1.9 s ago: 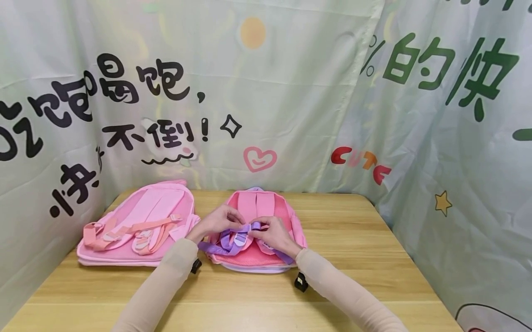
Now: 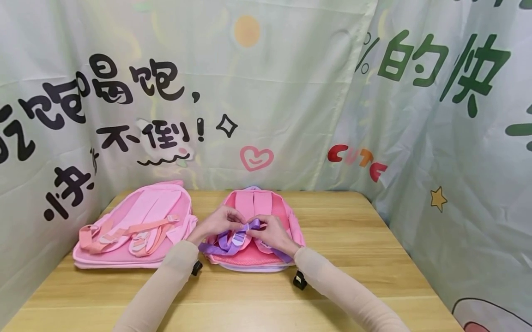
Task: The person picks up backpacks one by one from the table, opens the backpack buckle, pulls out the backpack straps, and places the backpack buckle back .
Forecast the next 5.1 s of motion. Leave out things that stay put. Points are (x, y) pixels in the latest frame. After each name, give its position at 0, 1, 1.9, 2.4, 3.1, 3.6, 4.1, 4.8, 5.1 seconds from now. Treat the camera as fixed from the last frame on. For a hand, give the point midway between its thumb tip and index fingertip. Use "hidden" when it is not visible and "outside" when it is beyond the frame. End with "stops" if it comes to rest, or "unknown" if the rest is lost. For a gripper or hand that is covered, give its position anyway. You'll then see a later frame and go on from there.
right hand: (251, 229) (251, 229) (253, 230) (254, 230) (255, 229) (259, 227) (262, 226) (271, 222) (273, 215)

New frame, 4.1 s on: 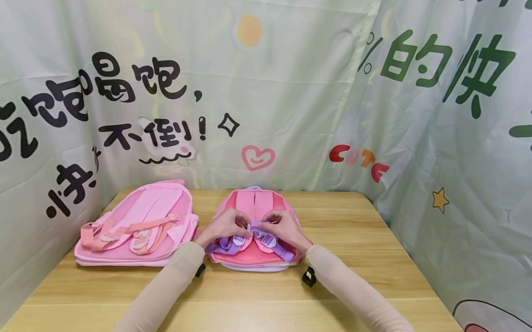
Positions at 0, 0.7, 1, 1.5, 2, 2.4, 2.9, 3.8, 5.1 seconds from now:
right hand: (263, 226) (272, 221) (274, 215) (279, 215) (278, 220) (264, 226) (257, 230) (259, 226) (259, 223)

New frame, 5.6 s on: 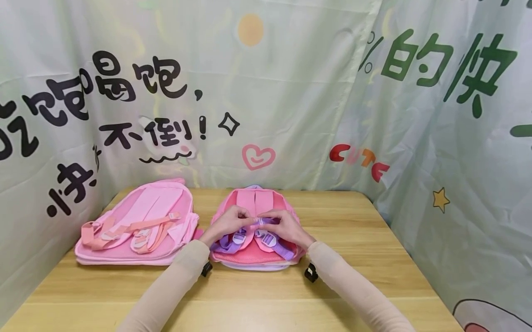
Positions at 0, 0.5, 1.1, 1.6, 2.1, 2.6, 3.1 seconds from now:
left hand: (259, 224) (259, 223) (260, 222) (262, 223) (264, 222) (268, 224) (271, 229)
right hand: (262, 222) (265, 222) (269, 222) (276, 220) (279, 221) (282, 221) (283, 224)

